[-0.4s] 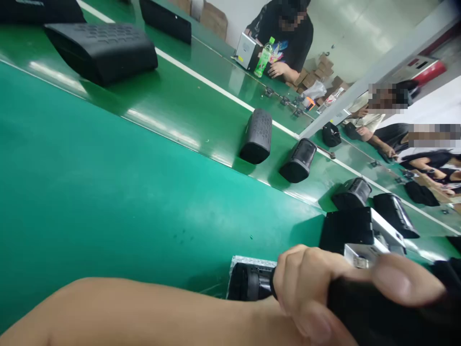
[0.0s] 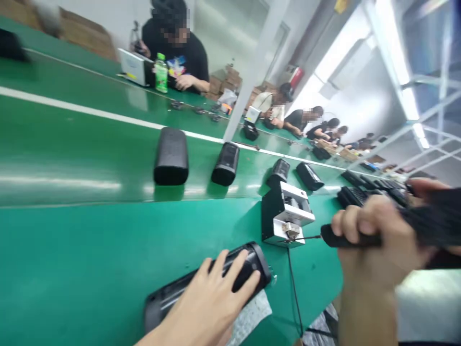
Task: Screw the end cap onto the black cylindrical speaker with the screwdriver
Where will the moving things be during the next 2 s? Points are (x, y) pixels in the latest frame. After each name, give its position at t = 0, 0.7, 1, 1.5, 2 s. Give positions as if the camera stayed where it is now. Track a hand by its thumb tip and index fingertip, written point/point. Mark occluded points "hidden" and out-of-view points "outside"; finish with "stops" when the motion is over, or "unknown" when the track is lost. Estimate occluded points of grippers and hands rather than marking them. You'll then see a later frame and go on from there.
black electric screwdriver: hidden (414, 241) (410, 282) (350, 254) (326, 265)
black cylindrical speaker: (207, 291) (202, 278) (203, 278) (205, 279) (209, 283)
left hand: (220, 322)/(258, 275) (222, 290)/(255, 259) (223, 291)/(255, 260) (233, 301)/(253, 263) (226, 279)/(249, 272)

